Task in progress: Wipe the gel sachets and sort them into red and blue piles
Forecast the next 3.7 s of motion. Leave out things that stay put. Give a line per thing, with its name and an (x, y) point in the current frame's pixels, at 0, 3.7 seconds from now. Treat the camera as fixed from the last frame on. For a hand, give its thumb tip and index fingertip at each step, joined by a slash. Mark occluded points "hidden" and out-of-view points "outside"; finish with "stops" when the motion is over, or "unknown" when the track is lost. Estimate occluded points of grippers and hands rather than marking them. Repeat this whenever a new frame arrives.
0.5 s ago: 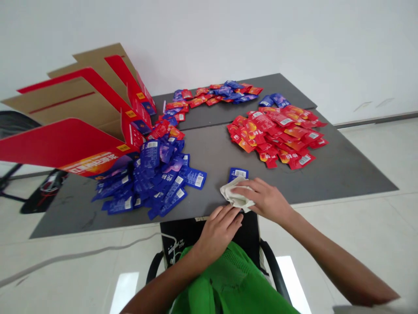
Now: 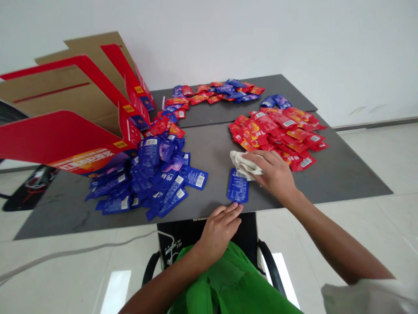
left hand: (239, 220)/(241, 222) (242, 200)/(227, 217)

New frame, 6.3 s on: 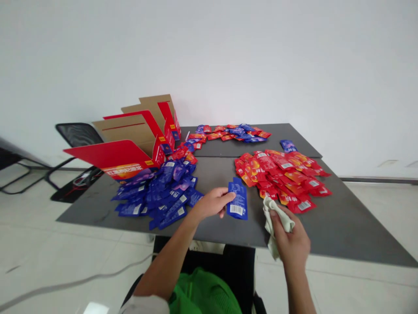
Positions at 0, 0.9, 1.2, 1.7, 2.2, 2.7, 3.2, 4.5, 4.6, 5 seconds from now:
white cloth: (275, 222) (275, 220) (271, 214) (228, 207) (223, 222) (234, 190) (233, 196) (274, 231) stops
blue gel sachet: (238, 199) (227, 216) (227, 214) (223, 217) (226, 205) (225, 213) (224, 214) (231, 217) (231, 218) (228, 215)
left hand: (238, 194)/(232, 202) (228, 225)/(224, 212) (233, 262)/(236, 245) (226, 251)/(233, 244) (227, 245)/(231, 245) (226, 244)/(233, 243) (226, 244)/(233, 244) (237, 207)/(228, 197) (237, 208)/(230, 198) (234, 201)/(236, 197)
right hand: (273, 213)/(278, 207) (271, 212)/(278, 208) (265, 207)/(272, 199) (231, 216)/(224, 205) (231, 227)/(222, 216) (235, 194)/(232, 181) (233, 200)/(231, 191) (269, 223)/(277, 215) stops

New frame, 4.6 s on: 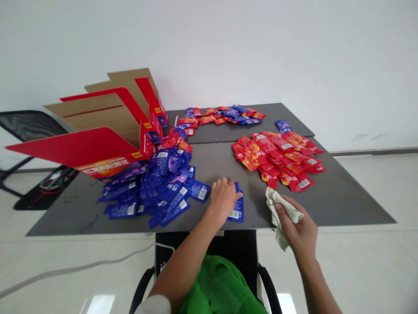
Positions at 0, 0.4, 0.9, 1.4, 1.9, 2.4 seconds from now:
white cloth: (281, 213) (280, 213) (279, 212) (240, 206) (230, 173) (231, 189)
blue gel sachet: (236, 204) (234, 202) (236, 200) (234, 192) (234, 198) (235, 203)
left hand: (240, 194)/(232, 184) (238, 187)/(239, 183) (232, 218)/(241, 219) (247, 240)/(249, 227) (241, 230)/(246, 226) (241, 231)/(247, 228)
right hand: (277, 206)/(282, 198) (279, 204)/(281, 198) (278, 204)/(281, 198) (244, 209)/(237, 197) (232, 176)/(228, 166) (232, 194)/(227, 184)

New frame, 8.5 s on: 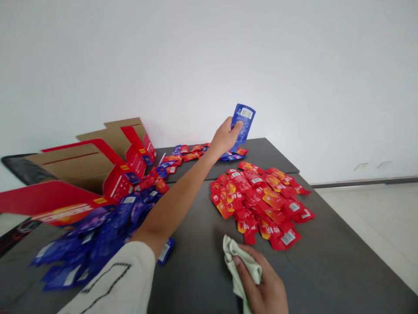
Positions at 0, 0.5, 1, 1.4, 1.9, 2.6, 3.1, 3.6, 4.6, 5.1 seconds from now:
white cloth: (238, 266) (247, 260) (251, 270) (251, 264) (250, 262) (250, 262) (248, 265) (212, 255) (177, 265) (172, 275)
blue gel sachet: (242, 125) (193, 249) (188, 301) (191, 276) (176, 259) (168, 268) (167, 267) (168, 265) (172, 263) (173, 257)
left hand: (242, 122)/(241, 127) (197, 236)/(203, 213) (196, 306)/(195, 256) (198, 280)/(197, 247) (179, 262)/(183, 239) (175, 286)/(178, 255) outside/(184, 309) outside/(184, 306) outside/(180, 312) outside
right hand: (238, 262)/(239, 249) (239, 256)/(246, 243) (246, 253)/(255, 241) (247, 252)/(257, 240) (244, 251)/(256, 240) (243, 252)/(254, 239) (241, 252)/(252, 241) (204, 254)/(213, 235) (182, 271)/(175, 257) (182, 276)/(171, 259)

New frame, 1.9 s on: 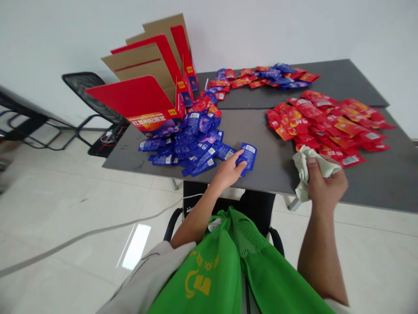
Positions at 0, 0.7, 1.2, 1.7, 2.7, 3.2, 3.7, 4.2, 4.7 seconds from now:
white cloth: (310, 169) (309, 169) (307, 170) (286, 156) (242, 164) (244, 166) (265, 141) (291, 167) (294, 169)
left hand: (245, 162)/(245, 151) (242, 174)/(240, 160) (244, 198)/(250, 186) (240, 193)/(250, 184) (239, 190)/(246, 187) (239, 190)/(246, 188) (248, 184)/(249, 179) (257, 165)/(246, 158) (245, 155)/(243, 163)
right hand: (311, 160)/(318, 157) (309, 160)/(317, 156) (307, 160)/(314, 157) (281, 153)/(285, 144) (246, 169)/(240, 159) (251, 169)/(244, 157) (264, 142)/(265, 131) (288, 160)/(294, 156) (291, 159)/(298, 155)

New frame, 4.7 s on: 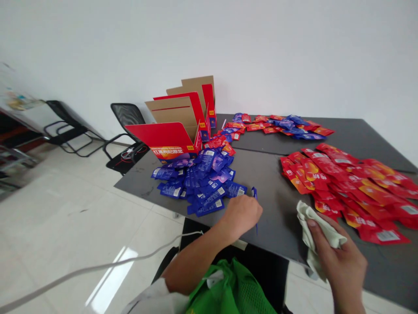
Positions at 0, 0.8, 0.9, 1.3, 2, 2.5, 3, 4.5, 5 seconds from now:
blue gel sachet: (255, 206) (177, 163) (172, 163) (176, 163) (178, 163) (178, 161) (179, 157) hidden hidden
blue gel sachet: (310, 136) (310, 136) (310, 136) (310, 136) (310, 136) (310, 136) (310, 136) (310, 136) (318, 135)
left hand: (257, 204)/(254, 211) (173, 162)/(177, 173) (167, 162)/(171, 172) (171, 162)/(177, 167) (177, 160)/(183, 164) (178, 160)/(184, 165) (220, 156)/(219, 168) (314, 145)/(312, 139) (317, 143)/(316, 136)

